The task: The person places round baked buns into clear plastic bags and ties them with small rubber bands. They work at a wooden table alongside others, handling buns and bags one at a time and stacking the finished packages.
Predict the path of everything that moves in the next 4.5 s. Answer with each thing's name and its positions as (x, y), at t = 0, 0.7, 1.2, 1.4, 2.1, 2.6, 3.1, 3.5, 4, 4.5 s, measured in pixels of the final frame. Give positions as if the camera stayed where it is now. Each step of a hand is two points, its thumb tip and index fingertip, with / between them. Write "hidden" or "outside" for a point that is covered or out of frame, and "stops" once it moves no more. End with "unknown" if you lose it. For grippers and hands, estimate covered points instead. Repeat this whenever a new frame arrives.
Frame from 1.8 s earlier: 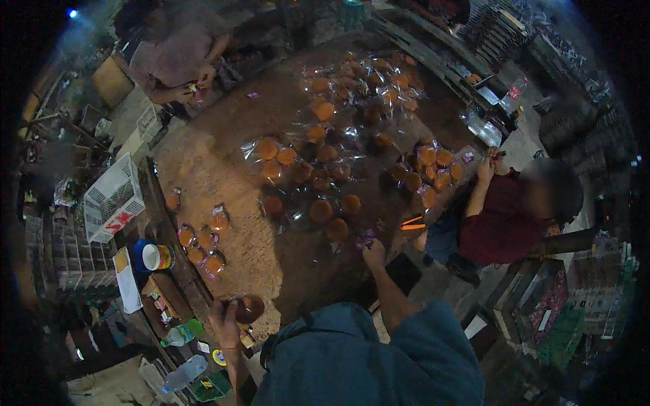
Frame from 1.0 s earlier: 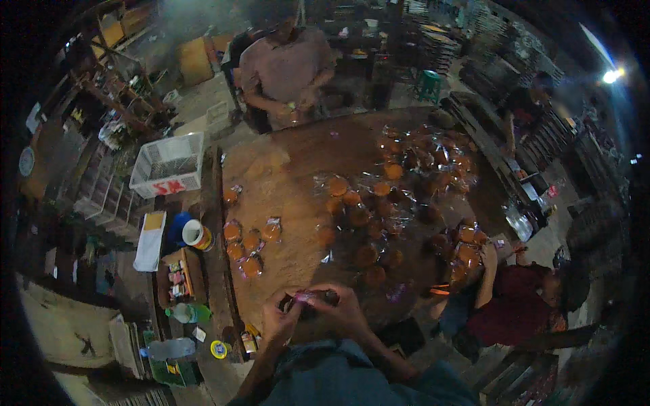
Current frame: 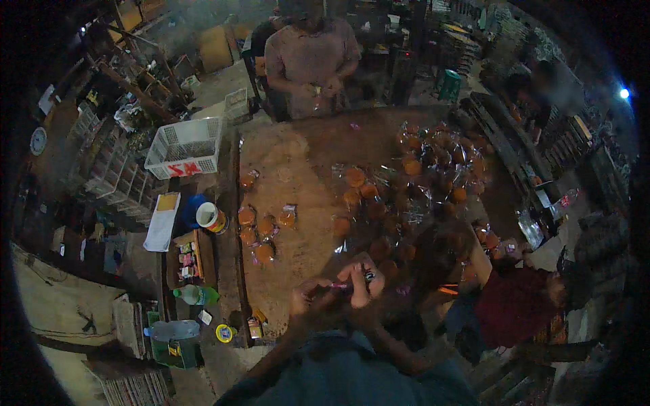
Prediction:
bun in clear plastic bag: (327, 301) (318, 302) (262, 256) stops
bun in clear plastic bag: (389, 271) (389, 271) (389, 271) (389, 271) (369, 268) (307, 295) (312, 284) (305, 299) (311, 292) (323, 280)
small metal stapler: (368, 275) (373, 267) hidden hidden hidden (353, 263) (329, 292) (327, 282) (318, 280) (339, 273)
small pink label: (339, 285) (320, 282) hidden hidden hidden hidden hidden hidden hidden hidden
left hand: (334, 292)/(333, 288) (313, 285)/(319, 282) (266, 265)/(256, 252) (274, 274)/(264, 260) (278, 279)/(275, 269) (303, 281)/(306, 277) (296, 275)/(300, 274) (295, 274)/(298, 266) (309, 272)/(310, 261) (323, 274)/(323, 261)
right hand: (350, 268)/(348, 268) (358, 255)/(351, 269) (358, 288)/(359, 288) (371, 283)/(375, 279) (370, 262)/(375, 258) (332, 268)/(334, 262) (316, 285)/(324, 271) (308, 280)/(304, 277) (315, 274)/(312, 268) (331, 275)/(329, 269)

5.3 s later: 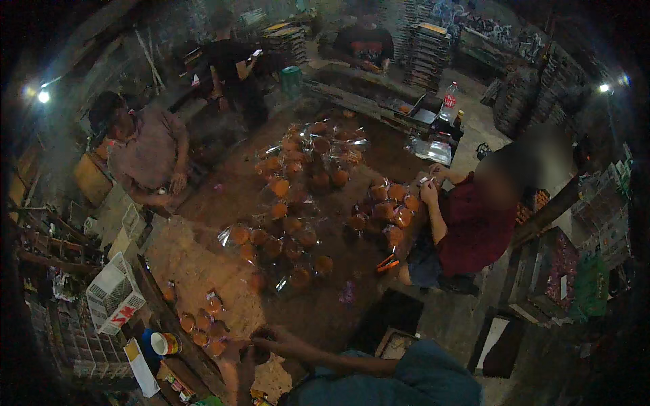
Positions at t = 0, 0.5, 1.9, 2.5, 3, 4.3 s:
bun in clear plastic bag: (258, 351) (250, 364) (277, 351) (282, 357) (289, 348) (199, 327)
small metal stapler: (295, 315) (310, 306) hidden (276, 351) (301, 318) hidden
small pink label: hidden hidden (278, 311) (256, 354) hidden hidden
left hand: (251, 350)/(247, 344) (237, 357)/(232, 351) (255, 347)/(245, 338) (255, 358)/(254, 353) (279, 350)/(275, 341) (270, 377)/(258, 367)
right hand: (250, 339)/(250, 334) (300, 312)/(300, 306) (288, 312)/(287, 311) (259, 352)/(258, 345) (267, 327)/(265, 329) (320, 273)/(325, 260)

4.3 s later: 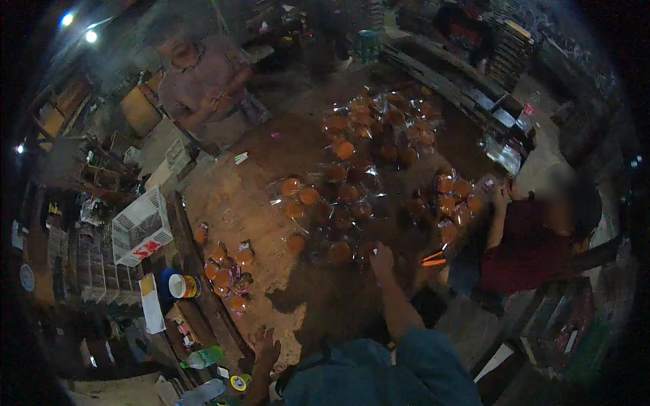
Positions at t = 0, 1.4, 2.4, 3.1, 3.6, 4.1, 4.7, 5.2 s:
bun in clear plastic bag: (370, 252) (250, 381) (247, 377) (269, 364) (303, 341) (301, 318) (278, 337) (296, 330)
small metal stapler: hidden hidden (286, 353) (299, 341) (325, 321) (317, 307) (349, 284) (368, 269)
small pink label: hidden hidden hidden hidden hidden hidden (381, 261) (356, 269)
left hand: (281, 342)/(273, 330) (271, 358)/(269, 339) (259, 349)/(258, 346) (273, 345)/(271, 339) (299, 328)/(297, 320) (294, 309)/(290, 304) (265, 328)/(261, 324) (289, 319)/(286, 311)
right hand: (364, 250)/(373, 237) (258, 341)/(250, 330) (269, 357)/(272, 343) (285, 342)/(285, 337) (308, 323)/(310, 318) (303, 305)/(303, 295) (380, 261)/(388, 256) (357, 265)/(360, 265)

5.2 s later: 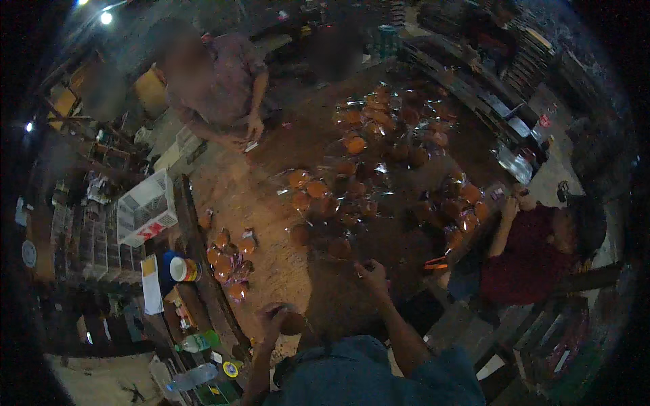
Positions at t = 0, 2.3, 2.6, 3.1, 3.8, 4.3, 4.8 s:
bun in clear plastic bag: (339, 248) (338, 251) (335, 260) (288, 301) (285, 317) (295, 326) (302, 326)
small metal stapler: (369, 267) hidden hidden hidden (304, 296) (302, 312) (321, 306)
left hand: (286, 311)/(284, 303) (286, 315)/(278, 303) (307, 318)/(303, 312) (285, 299)/(286, 287) (277, 307)/(281, 297) (290, 306)/(291, 296) (304, 314)/(302, 310)
right hand: (358, 262)/(362, 262) (341, 252)/(351, 247) (333, 265)/(349, 254) (304, 296)/(305, 288) (290, 294)/(290, 287) (293, 318)/(295, 304) (308, 305)/(307, 294)

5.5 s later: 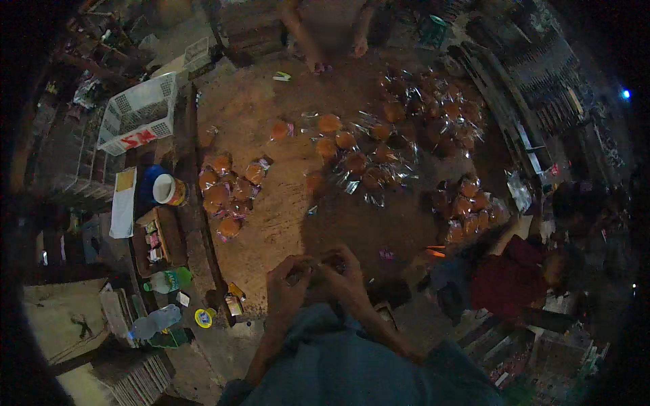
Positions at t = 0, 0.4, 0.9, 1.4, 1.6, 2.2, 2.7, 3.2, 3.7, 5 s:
bun in clear plastic bag: (316, 283) (301, 287) (299, 274) (284, 284) (280, 288) (268, 276) (310, 273) (323, 276) (339, 274) (266, 185)
small metal stapler: (337, 266) (330, 268) (337, 262) hidden hidden hidden (391, 254) (357, 271) (399, 245) hidden
small pink label: hidden hidden hidden hidden hidden (381, 251) (364, 246) (327, 261) (367, 259) hidden
left hand: (309, 273)/(310, 263) (305, 272)/(308, 259) (319, 259)/(318, 251) (290, 274)/(292, 269) (285, 276)/(287, 269) (269, 266)/(265, 254) (308, 264)/(307, 251) (323, 267)/(325, 256) (349, 265)/(341, 257) (292, 206)/(278, 200)
right hand: (322, 262)/(323, 257) (315, 266)/(315, 260) (325, 262)/(329, 254) (379, 251)/(385, 250) (376, 254)/(382, 252) (384, 253)/(387, 251) (373, 252)/(371, 247) (337, 268)/(339, 259) (386, 234)/(377, 234) (383, 237)/(379, 243)

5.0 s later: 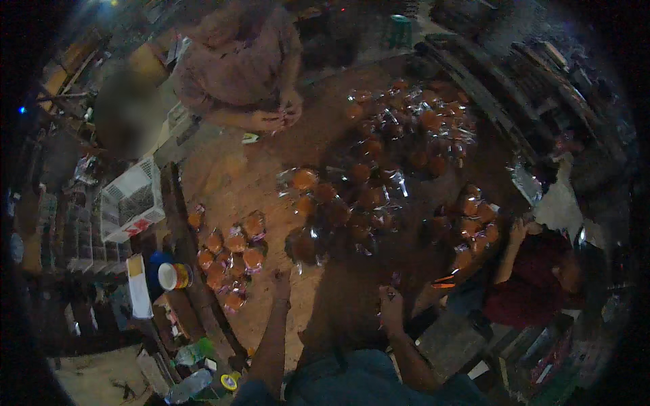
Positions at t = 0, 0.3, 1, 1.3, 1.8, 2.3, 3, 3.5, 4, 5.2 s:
bun in clear plastic bag: (303, 247) (303, 246) (310, 340) (309, 351) (303, 356) (306, 357) (306, 352) (310, 364) (288, 356) (295, 362)
small metal stapler: hidden hidden (335, 314) (335, 320) (315, 333) (316, 329) (318, 326) (316, 339) hidden hidden
left hand: (287, 270)/(274, 266) (311, 253)/(303, 249) (295, 317)/(298, 305) (281, 323)/(287, 314) (277, 324)/(288, 316) (292, 334)/(291, 331) (292, 335)/(291, 326) (290, 339)/(288, 332) (272, 338)/(270, 334) (281, 347)/(281, 344)
right hand: (382, 286)/(378, 293) (374, 302)/(375, 303) (316, 319)/(316, 315) (313, 323)/(312, 313) (299, 345)/(298, 328) (301, 335)/(299, 320) (302, 328)/(306, 318) (303, 342)/(304, 331) (375, 295)/(379, 291) (389, 295)/(398, 291)

